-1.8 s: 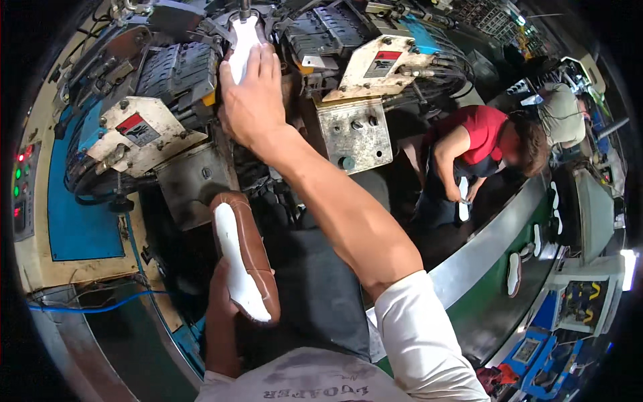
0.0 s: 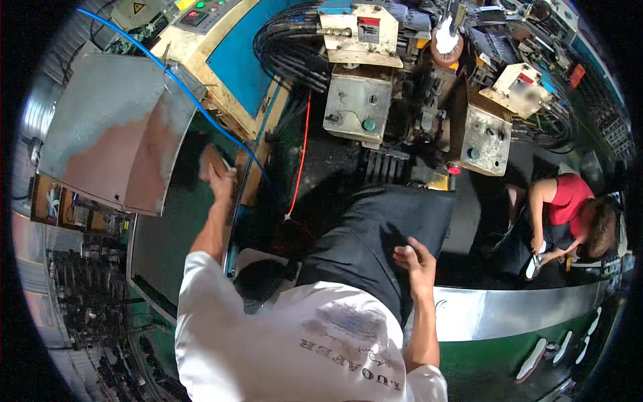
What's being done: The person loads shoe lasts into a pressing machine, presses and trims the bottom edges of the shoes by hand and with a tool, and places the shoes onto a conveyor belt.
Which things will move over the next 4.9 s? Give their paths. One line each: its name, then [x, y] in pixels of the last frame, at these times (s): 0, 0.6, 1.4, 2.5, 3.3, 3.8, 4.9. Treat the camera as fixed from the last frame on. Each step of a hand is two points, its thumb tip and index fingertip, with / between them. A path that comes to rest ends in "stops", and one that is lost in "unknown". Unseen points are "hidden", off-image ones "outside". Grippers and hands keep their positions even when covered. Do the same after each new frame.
brown leather shoe on a last: [213, 164] [214, 130] stops
brown leather shoe on a last: [446, 42] [446, 42] [446, 42] [446, 42] [450, 101] [445, 164] [208, 140]
left hand: [223, 170]/[207, 158] [307, 259]/[312, 259] [308, 281]/[312, 279] [404, 69]/[405, 77] [447, 94]/[448, 85] [407, 180]/[434, 144] [340, 181]/[345, 177]
right hand: [402, 246]/[402, 236] [414, 322]/[416, 324] [402, 331]/[405, 331] [427, 220]/[428, 219] [451, 203]/[445, 205] [461, 182]/[479, 156] [448, 243]/[446, 240]

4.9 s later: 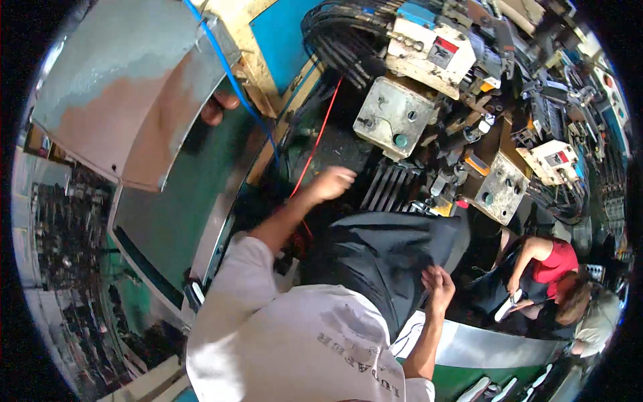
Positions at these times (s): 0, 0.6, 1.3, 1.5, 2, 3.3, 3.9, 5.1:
black leather shoe on a last: [195, 294] [195, 294] [207, 304] [203, 304] [202, 266] [497, 312] [492, 304] [491, 295]
left hand: [350, 184]/[355, 180] [425, 303]/[425, 297] [208, 282]/[197, 275] [204, 298]/[187, 293] [199, 257]/[202, 253] [435, 243]/[443, 248] [421, 241]/[429, 236] [425, 266]/[437, 239]
right hand: [439, 273]/[436, 269] [460, 367]/[457, 371] [423, 291]/[427, 287] [402, 319]/[407, 317] [415, 310]/[416, 305] [425, 279]/[452, 273] [418, 275]/[447, 269] [428, 280]/[439, 262]

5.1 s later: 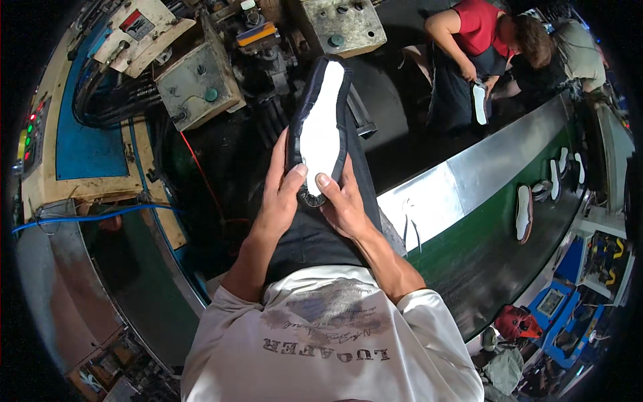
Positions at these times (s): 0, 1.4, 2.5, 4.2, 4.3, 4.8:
black leather shoe on a last: [320, 131] [336, 142] [325, 153] [333, 161] [334, 160] [322, 166]
metal lasting pliers: [411, 225] [411, 225] [411, 225] [377, 209] [336, 199] [358, 187]
left hand: [301, 168]/[293, 130] [333, 202]/[312, 138] [306, 185]/[304, 150] [329, 208]/[314, 159] [329, 208]/[312, 157] [312, 207]/[302, 158]
right hand: [321, 175]/[329, 143] [321, 187]/[345, 143] [322, 149]/[338, 133] [383, 221]/[379, 218] [349, 216]/[355, 212] [360, 204]/[365, 211]

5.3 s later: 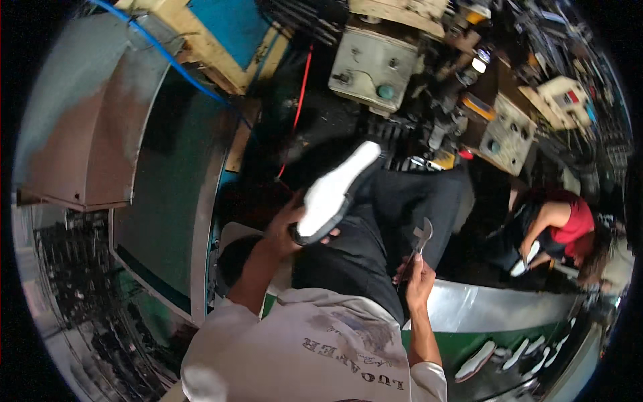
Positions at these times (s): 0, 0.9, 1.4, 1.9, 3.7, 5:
black leather shoe on a last: [335, 193] [184, 128] hidden hidden hidden hidden
metal lasting pliers: [419, 246] [461, 276] [453, 288] [446, 299] stops
brown leather shoe on a last: [475, 362] [475, 362] [475, 362] [475, 362] [426, 239] [433, 249]
left hand: [301, 209]/[322, 193] [207, 159]/[206, 149] [433, 258]/[439, 259] [428, 268]/[430, 274] [441, 198]/[448, 183] [446, 216]/[461, 205]
right hand: [419, 255]/[403, 265] [456, 283]/[448, 286] [424, 306]/[430, 307] [408, 372]/[411, 382] [444, 254]/[439, 251] [461, 244]/[471, 214]

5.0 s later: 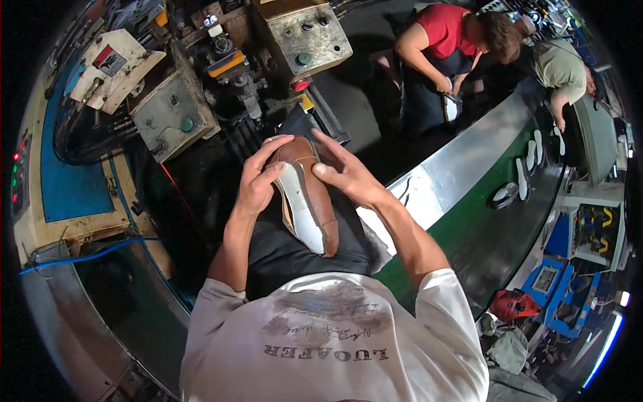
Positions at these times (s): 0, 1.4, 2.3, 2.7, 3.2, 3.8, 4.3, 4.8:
brown leather shoe on a last: [305, 196] [315, 192] [222, 14] [213, 30] [234, 51] [208, 25] [205, 18] outside
left hand: [283, 165]/[292, 140] [310, 215]/[302, 186] [99, 130]/[91, 126] [100, 128]/[93, 125] [102, 132]/[95, 131] [103, 123]/[97, 123] [100, 127]/[93, 127] [98, 133]/[92, 131]
right hand: [315, 170]/[314, 134] [326, 231]/[328, 192] [222, 61]/[215, 28] [214, 87]/[208, 45] [250, 99]/[255, 91] [209, 87]/[204, 46] [201, 68]/[194, 36] [183, 26]/[179, 3]

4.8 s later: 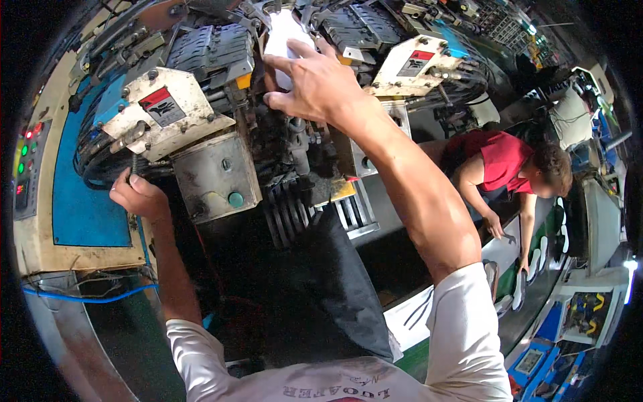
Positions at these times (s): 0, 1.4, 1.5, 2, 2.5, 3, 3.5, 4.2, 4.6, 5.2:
brown leather shoe on a last: [287, 50] [285, 57] [285, 57] [285, 57] [285, 57] [285, 57] [285, 57] [285, 57] [285, 57] [295, 131]
left hand: [133, 176]/[125, 168] [133, 170]/[127, 164] [133, 169]/[127, 164] [133, 172]/[127, 166] [134, 170]/[128, 165] [134, 171]/[128, 165] [136, 168]/[130, 165] [154, 190]/[168, 185] [230, 107]/[247, 115] [272, 121]/[289, 117]
right hand: [268, 96]/[267, 58] [318, 251]/[318, 230] [316, 250]/[317, 230] [311, 252]/[310, 232] [317, 249]/[317, 229] [320, 242]/[323, 224] [326, 241]/[328, 222] [327, 239]/[331, 220] [328, 242]/[332, 222] [346, 230]/[343, 210]

